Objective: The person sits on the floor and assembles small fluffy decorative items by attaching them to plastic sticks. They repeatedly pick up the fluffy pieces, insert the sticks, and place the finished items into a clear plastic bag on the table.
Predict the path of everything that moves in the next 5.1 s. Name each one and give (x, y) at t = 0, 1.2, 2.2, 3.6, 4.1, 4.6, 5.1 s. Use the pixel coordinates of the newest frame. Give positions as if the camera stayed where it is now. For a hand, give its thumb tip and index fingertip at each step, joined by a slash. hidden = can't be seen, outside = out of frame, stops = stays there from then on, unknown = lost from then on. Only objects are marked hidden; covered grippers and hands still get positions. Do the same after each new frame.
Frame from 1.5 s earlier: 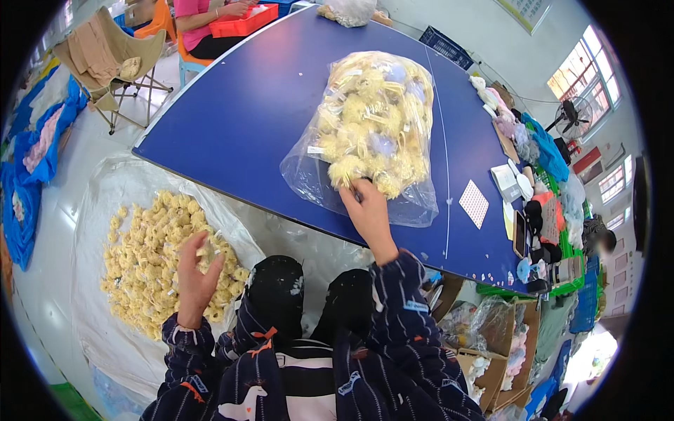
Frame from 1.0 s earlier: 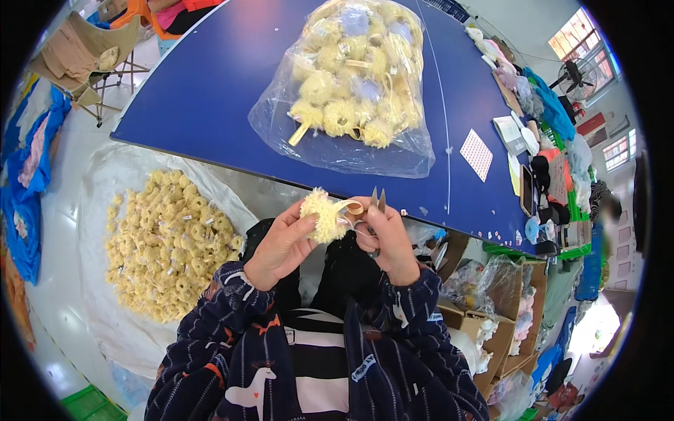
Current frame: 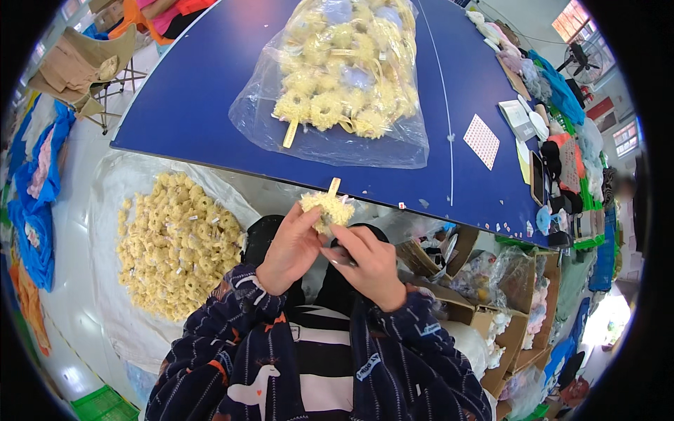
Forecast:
small metal thread snips: (339, 254) (339, 242) (341, 239) (339, 267) (353, 235) (350, 232) (348, 152)
fluffy yellow plush with ribbon loop: (326, 210) (318, 213) (321, 218) (320, 218) (322, 232) (313, 228) (199, 224)
left hand: (314, 209)/(324, 195) (305, 215)/(316, 198) (311, 217)/(319, 204) (310, 217)/(320, 207) (320, 239)/(321, 215) (309, 234)/(306, 212) (200, 234)/(186, 212)
right hand: (330, 253)/(334, 233) (331, 244)/(334, 229) (340, 247)/(344, 222) (323, 270)/(327, 241) (339, 238)/(346, 223) (336, 238)/(341, 220) (337, 151)/(339, 139)

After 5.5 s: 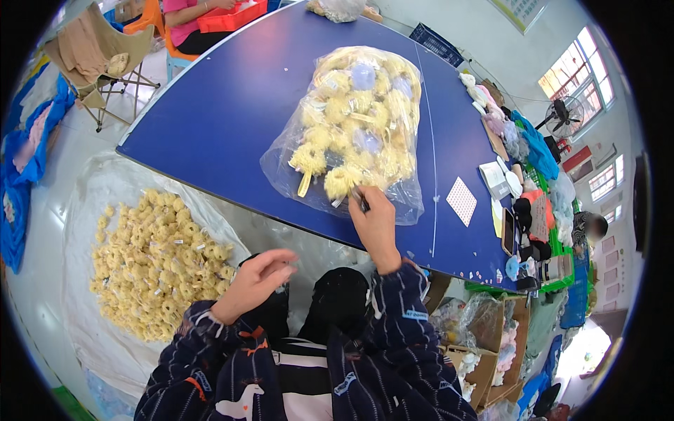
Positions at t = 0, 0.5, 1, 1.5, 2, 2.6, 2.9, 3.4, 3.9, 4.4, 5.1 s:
small metal thread snips: (361, 200) (359, 282) (348, 283) (344, 281) (328, 281) (371, 193) (363, 235) (371, 244) (375, 239) (353, 251) (335, 277)
fluffy yellow plush with ribbon loop: (340, 183) (328, 262) (321, 277) (317, 271) (296, 267) hidden hidden hidden hidden hidden hidden
fluffy yellow plush with ribbon loop: (374, 180) (374, 180) (374, 180) (374, 180) (374, 180) (372, 185) (346, 226) (352, 238) (353, 245) (331, 261) (306, 267)
fluffy yellow plush with ribbon loop: hidden (359, 164) (359, 164) (359, 164) (359, 164) (359, 164) (308, 208) (295, 193) (337, 179) (350, 182) (350, 182)
left hand: (285, 271)/(292, 254) (325, 268)/(329, 246) (302, 270)/(319, 259) (312, 281)/(311, 256) (290, 274)/(292, 255) (276, 279)/(278, 257) (334, 246)/(330, 213) (292, 218)/(280, 194) (343, 213)/(347, 206) (331, 275)/(335, 246) (300, 279)/(303, 252)
right hand: (352, 202)/(356, 194) (337, 284)/(348, 259) (329, 287)/(332, 267) (325, 282)/(334, 264) (317, 283)/(323, 272) (361, 194)/(372, 175) (346, 234)/(352, 218) (375, 227)/(355, 234) (367, 237)/(355, 232) (335, 252)/(339, 250) (314, 283)/(322, 260)

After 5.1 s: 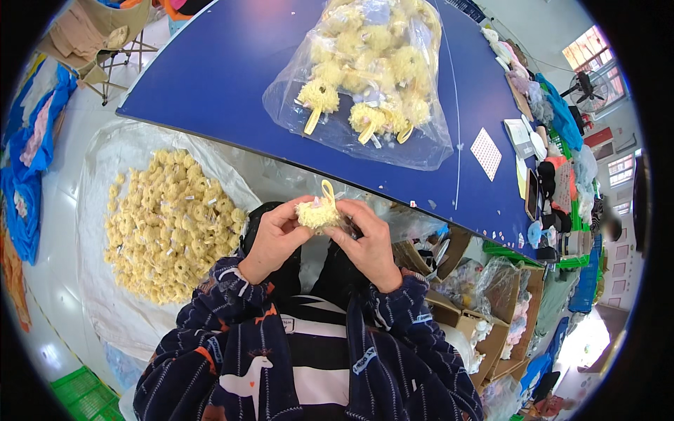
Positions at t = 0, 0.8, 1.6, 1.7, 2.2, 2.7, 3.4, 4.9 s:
small metal thread snips: (350, 225) (347, 236) (351, 224) (350, 227) (345, 245) (344, 254) (345, 255) (352, 254)
fluffy yellow plush with ribbon loop: (318, 214) (321, 233) (322, 229) (321, 232) (316, 242) (316, 264) (312, 265) (321, 233)
left hand: (312, 227)/(315, 198) (305, 225)/(323, 213) (314, 244)/(318, 208) (312, 245)/(319, 210) (303, 251)/(320, 225) (298, 268)/(322, 244) (299, 266)/(314, 248) (308, 231)/(319, 217)
right hand: (326, 232)/(336, 206) (326, 240)/(332, 225) (336, 228)/(330, 232) (334, 232)/(328, 230) (328, 247)/(326, 236) (330, 262)/(322, 262) (322, 267)/(326, 266) (338, 263)/(344, 234)

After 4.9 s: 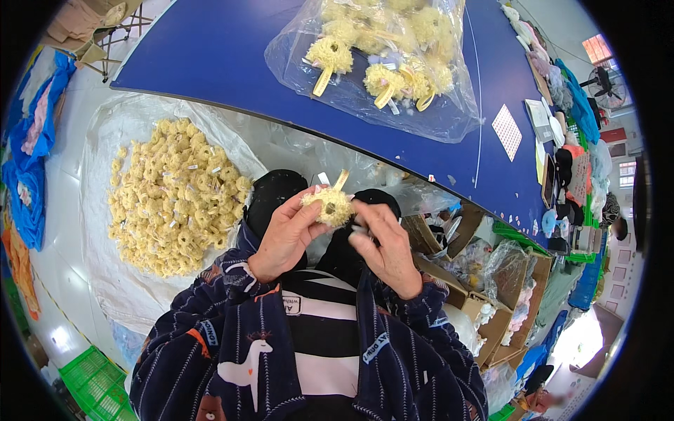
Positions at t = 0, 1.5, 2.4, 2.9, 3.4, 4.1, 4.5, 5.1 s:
small metal thread snips: (363, 230) (359, 224) (384, 109) (390, 194) (375, 221) (361, 225) (364, 221) (381, 194)
fluffy yellow plush with ribbon loop: (383, 81) (383, 81) (384, 80) (338, 204) (341, 204) (321, 206) (325, 209) (327, 215)
left hand: (315, 203)/(328, 188) (318, 223)/(319, 193) (184, 212)/(172, 187) (320, 186)/(350, 185) (336, 219)/(337, 183) (314, 214)/(306, 192) (314, 211)/(304, 199) (328, 229)/(331, 196)
right hand: (348, 240)/(355, 208) (337, 223)/(344, 208) (382, 110)/(389, 97) (375, 193)/(365, 195) (352, 225)/(362, 203) (340, 222)/(347, 213) (346, 218)/(341, 211) (355, 194)/(348, 195)

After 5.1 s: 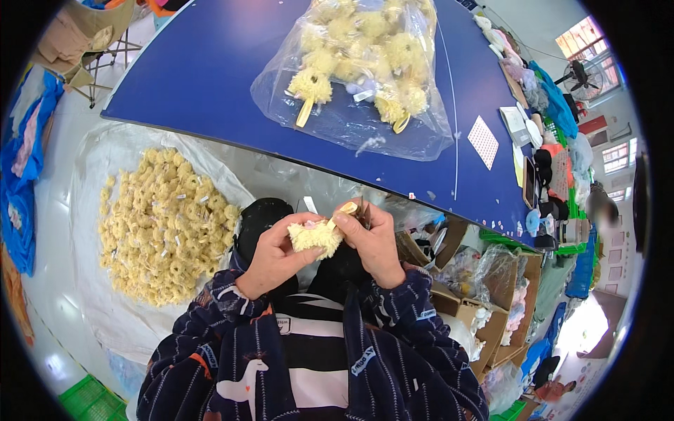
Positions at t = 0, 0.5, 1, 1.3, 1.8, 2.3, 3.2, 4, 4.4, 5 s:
small metal thread snips: (363, 215) (367, 200) (352, 215) (316, 232) (358, 229) (356, 224) (376, 203) (356, 216) (347, 218) (340, 232)
fluffy yellow plush with ribbon loop: (315, 238) (306, 226) (311, 233) (319, 250) (319, 220) (321, 235) (312, 224) (309, 219) (307, 225) (309, 229)
left hand: (317, 251)/(317, 221) (312, 235)/(311, 208) (320, 242)/(321, 216) (325, 256)/(331, 238) (316, 232)/(304, 176) (313, 248)/(315, 213) (312, 233)/(310, 201) (312, 235)/(305, 193) (291, 215)/(304, 199) (299, 226)/(307, 217)
right hand: (339, 217)/(333, 218) (345, 203)/(341, 191) (332, 216)/(332, 204) (311, 238)/(310, 225) (338, 232)/(340, 221) (335, 231)/(332, 217) (355, 212)/(348, 208) (333, 222)/(333, 208) (321, 219)/(326, 213) (316, 231)/(321, 222)

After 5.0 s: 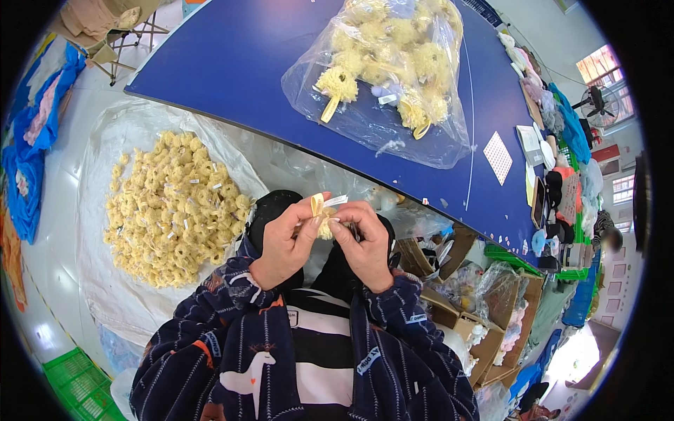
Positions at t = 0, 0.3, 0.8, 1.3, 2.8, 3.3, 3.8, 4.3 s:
small metal thread snips: (354, 228) (366, 215) (370, 203) (362, 201) (376, 218) (364, 223) (367, 223) (348, 214)
fluffy yellow plush with ribbon loop: (324, 222) (329, 222) (325, 197) (319, 193) hidden hidden hidden hidden
fluffy yellow plush with ribbon loop: (413, 113) (413, 113) (413, 113) (413, 113) (357, 207) (331, 214) (327, 220) (310, 214)
left hand: (315, 219)/(323, 211) (325, 217)/(329, 201) (330, 216)/(326, 177) (315, 202)/(318, 170) (339, 229)/(359, 214) (322, 222)/(325, 196) (316, 226)/(322, 203) (302, 219)/(301, 197)
right hand: (331, 225)/(336, 217) (347, 212)/(341, 209) (350, 203)/(348, 192) (342, 200)/(340, 194) (361, 218)/(359, 200) (346, 220)/(348, 204) (351, 216)/(337, 209) (332, 212)/(326, 209)

